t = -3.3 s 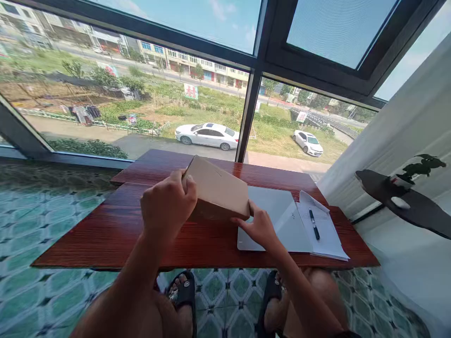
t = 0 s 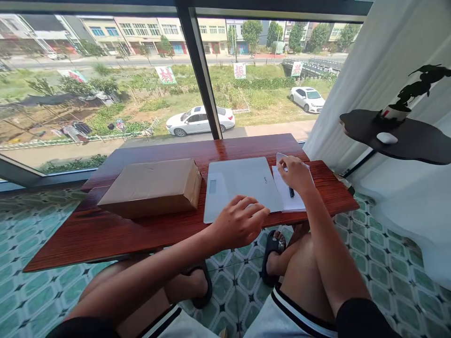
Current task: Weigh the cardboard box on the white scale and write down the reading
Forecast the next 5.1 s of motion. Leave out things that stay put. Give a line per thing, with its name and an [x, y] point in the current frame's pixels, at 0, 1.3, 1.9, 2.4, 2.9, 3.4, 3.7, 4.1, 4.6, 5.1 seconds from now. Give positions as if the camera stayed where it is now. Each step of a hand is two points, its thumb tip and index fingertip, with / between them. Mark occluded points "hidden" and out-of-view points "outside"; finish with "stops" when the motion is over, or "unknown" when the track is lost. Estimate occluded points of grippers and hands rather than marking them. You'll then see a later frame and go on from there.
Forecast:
black pen: [290, 185] [284, 180] [309, 179] [312, 177] [317, 175] [326, 173] [313, 172] stops
left hand: [259, 221]/[267, 214] [297, 229]/[307, 225] [296, 229]/[307, 223] [297, 229]/[304, 223] [297, 228]/[304, 223] stops
right hand: [279, 165]/[279, 167] [291, 175]/[287, 171] [299, 170]/[296, 166] [297, 168]/[294, 173] [297, 168]/[303, 177] [309, 163]/[313, 172] [295, 167]/[299, 175] [292, 168]/[298, 176] stops

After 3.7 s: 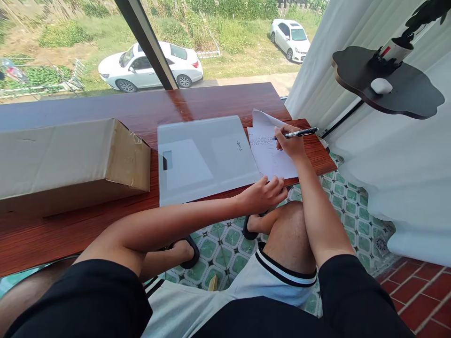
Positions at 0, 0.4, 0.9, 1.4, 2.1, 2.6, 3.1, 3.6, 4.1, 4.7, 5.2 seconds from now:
black pen: [296, 133] [293, 132] [293, 132] [293, 131] [292, 132] [291, 132] [291, 131] [291, 131] [292, 131] [301, 131] [282, 137]
right hand: [274, 128]/[279, 138] [271, 130]/[278, 140] [270, 127]/[276, 139] [270, 129]/[277, 140] [270, 129]/[277, 140] [270, 130]/[276, 140] [269, 129]/[276, 140] [269, 127]/[276, 139] [270, 127]/[276, 139] [279, 122]/[281, 135] [272, 126]/[274, 122]

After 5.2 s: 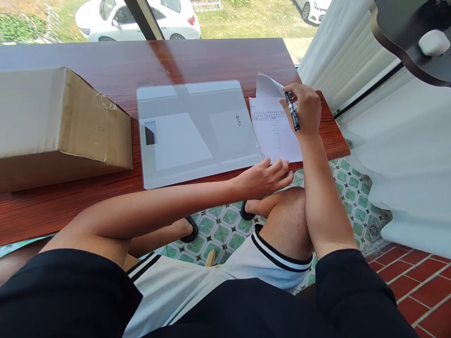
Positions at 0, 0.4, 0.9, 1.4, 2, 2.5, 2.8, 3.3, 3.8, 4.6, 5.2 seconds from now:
brown cardboard box: [45, 128] [45, 128] [45, 128] [45, 128] [45, 128] [45, 128] [45, 128] outside outside hidden hidden
black pen: [292, 111] [273, 121] [269, 121] stops
left hand: [278, 179]/[289, 173] [279, 181]/[287, 176] [236, 177]/[252, 176] outside outside outside outside outside outside outside unknown
right hand: [280, 96]/[282, 92] [270, 101]/[266, 100] [277, 106]/[261, 102] [275, 108]/[261, 103] [250, 84]/[241, 68] [150, 75]/[145, 56] [51, 113]/[74, 81] [19, 141]/[76, 106] [33, 143]/[63, 112] [18, 128]/outside [61, 85]/[50, 58]

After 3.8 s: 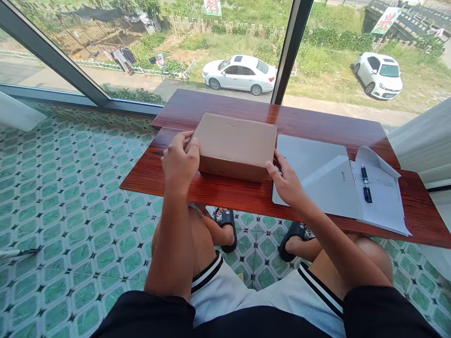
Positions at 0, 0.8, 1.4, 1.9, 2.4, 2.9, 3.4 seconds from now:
brown cardboard box: [235, 146] [234, 136] [258, 131] [292, 134] [325, 140] [341, 146] [343, 154]
left hand: [195, 140]/[195, 134] [192, 130]/[190, 124] [206, 131]/[208, 115] [242, 140]/[246, 124] [280, 152]/[284, 131] [305, 167]/[307, 139] [310, 171]/[313, 146]
right hand: [267, 161]/[266, 145] [277, 156]/[270, 134] [317, 149]/[303, 132] [362, 147]/[338, 134] [405, 153]/[368, 142] [425, 155]/[383, 150] [420, 160]/[385, 168]

